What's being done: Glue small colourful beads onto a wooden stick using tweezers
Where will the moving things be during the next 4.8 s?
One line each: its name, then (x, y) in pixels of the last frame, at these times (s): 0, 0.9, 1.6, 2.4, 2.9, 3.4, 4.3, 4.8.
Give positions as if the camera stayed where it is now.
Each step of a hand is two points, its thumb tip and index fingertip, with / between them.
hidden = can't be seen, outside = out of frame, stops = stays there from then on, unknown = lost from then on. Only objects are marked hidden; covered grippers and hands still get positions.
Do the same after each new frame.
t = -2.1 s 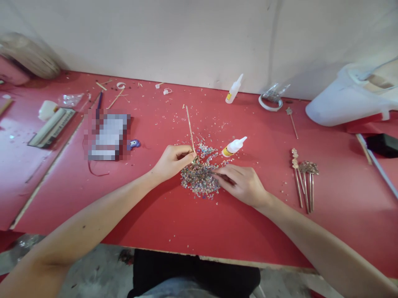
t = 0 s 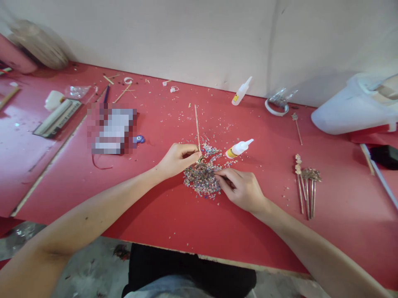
thin gold stick with ornamental head: (198, 135) (197, 135) (191, 130) (189, 128) (200, 138) (195, 134) (188, 128) (188, 128)
metal tweezers: (223, 177) (226, 172) (215, 191) (238, 172) (239, 169) (233, 169) (225, 169) (222, 174)
left hand: (202, 154)/(193, 164) (201, 153)/(194, 164) (198, 147)/(193, 159) (198, 144)/(193, 157) (204, 156)/(199, 167) unknown
right hand: (219, 176)/(216, 177) (221, 172)/(222, 173) (219, 185)/(215, 196) (241, 165)/(234, 173) (241, 164)/(234, 170) (231, 169)/(227, 173) (221, 171)/(219, 170) (218, 176)/(217, 176)

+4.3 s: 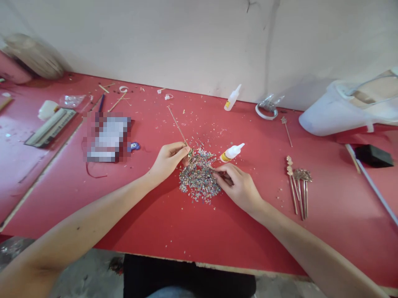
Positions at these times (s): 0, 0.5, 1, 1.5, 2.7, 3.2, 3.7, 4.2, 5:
thin gold stick with ornamental head: (182, 134) (182, 134) (182, 133) (182, 134) (184, 134) (187, 137) (186, 137) (186, 137) (189, 139)
metal tweezers: (220, 173) (217, 178) (219, 180) (218, 184) (218, 184) (224, 173) (216, 188) (213, 193) (218, 191)
left hand: (191, 147)/(187, 161) (191, 148)/(187, 162) (190, 148)/(187, 161) (190, 148)/(187, 161) (193, 150)/(189, 163) (193, 152)/(191, 164) (193, 151)/(188, 165) (193, 152)/(188, 165) (194, 155)/(189, 166)
right hand: (216, 175)/(214, 174) (213, 181)/(212, 180) (216, 180)/(216, 181) (214, 184)/(215, 186) (214, 184)/(214, 186) (220, 176)/(222, 180) (213, 189)/(212, 190) (212, 192)/(210, 193) (220, 192)/(219, 191)

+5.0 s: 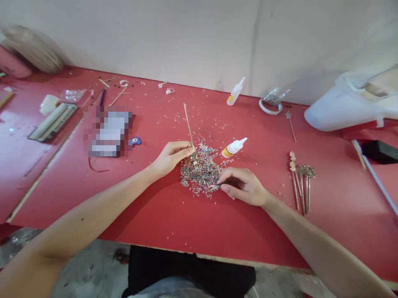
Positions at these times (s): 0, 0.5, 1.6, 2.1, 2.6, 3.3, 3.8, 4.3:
metal tweezers: (220, 185) (223, 185) (226, 186) (226, 187) (221, 177) (214, 176) (218, 175) (224, 175)
right hand: (221, 187)/(220, 186) (220, 188)/(220, 187) (222, 189)/(224, 190) (222, 189)/(224, 191) (216, 180)/(218, 181) (212, 180)/(210, 179) (216, 176)/(214, 176) (221, 177)/(219, 176)

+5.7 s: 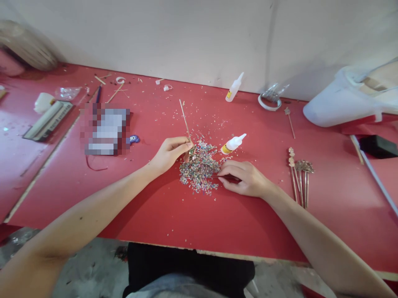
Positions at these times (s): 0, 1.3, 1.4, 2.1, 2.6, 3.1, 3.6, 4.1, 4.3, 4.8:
thin gold stick with ornamental head: (188, 130) (188, 130) (188, 131) (188, 130) (213, 174) (200, 149) (194, 141) (188, 135) stops
metal tweezers: (224, 176) (224, 172) (224, 178) (234, 157) (231, 156) (229, 161) (227, 164) (221, 159) (217, 156) (215, 162)
left hand: (194, 145)/(189, 156) (193, 145)/(188, 156) (193, 145)/(188, 156) (193, 145)/(189, 156) (210, 189)/(202, 199) (200, 162)/(196, 173) (196, 150)/(194, 161) (190, 143)/(189, 153) stops
right hand: (222, 178)/(220, 178) (224, 172)/(221, 179) (225, 177)/(222, 186) (238, 157)/(232, 165) (235, 154)/(232, 164) (228, 159)/(226, 166) (222, 164)/(218, 166) (219, 160)/(214, 160) (219, 154)/(212, 156) (212, 166)/(209, 164)

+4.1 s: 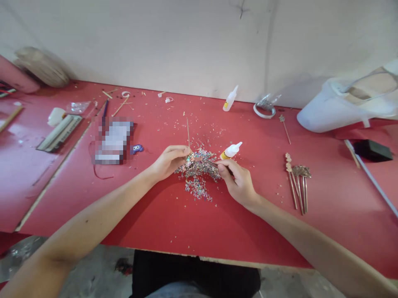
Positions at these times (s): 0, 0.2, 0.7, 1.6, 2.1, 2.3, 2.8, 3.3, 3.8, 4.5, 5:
metal tweezers: (220, 166) (216, 162) (214, 168) (213, 173) (213, 172) (214, 172) (213, 173) (213, 172) (217, 166) stops
left hand: (191, 151)/(189, 161) (191, 151)/(190, 161) (190, 152)/(189, 161) (191, 153)/(192, 161) (191, 153)/(190, 160) (191, 153)/(190, 160) (191, 153)/(190, 161) (191, 154)/(190, 161) (192, 154)/(191, 161) (195, 157)/(192, 167) (198, 160)/(193, 171)
right hand: (218, 166)/(213, 166) (217, 161)/(211, 162) (212, 172)/(208, 170) (211, 174)/(207, 174) (212, 174)/(207, 174) (212, 172)/(208, 172) (211, 174)/(207, 173) (211, 172)/(207, 173) (213, 167)/(213, 168) (220, 167)/(219, 167) (220, 167)/(218, 167)

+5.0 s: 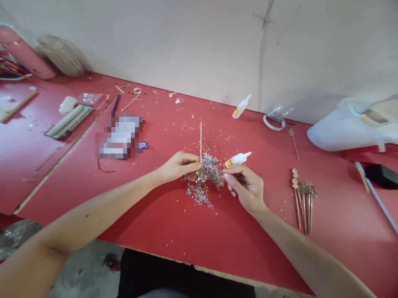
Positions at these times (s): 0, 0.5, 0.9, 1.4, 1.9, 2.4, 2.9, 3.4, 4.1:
thin gold stick with ornamental head: (201, 151) (198, 149) (198, 151) (188, 155) (190, 158) (190, 158) (189, 160) (191, 161) (189, 164)
metal tweezers: (224, 173) (223, 172) (221, 176) (222, 175) (222, 177) (222, 177) (221, 182) (224, 176) (220, 177)
left hand: (204, 165)/(198, 175) (205, 167)/(203, 172) (205, 169)/(203, 168) (205, 170)/(199, 167) (207, 172)/(201, 170) (207, 171)/(201, 170) (205, 171)/(200, 169) (207, 171)/(207, 172) (209, 175)/(210, 174)
right hand: (226, 175)/(224, 175) (228, 175)/(226, 175) (225, 179)/(223, 178) (228, 179)/(227, 177) (227, 180)/(227, 178) (225, 182)/(229, 182) (220, 189)/(220, 197) (226, 178)/(235, 181) (223, 178)/(232, 178)

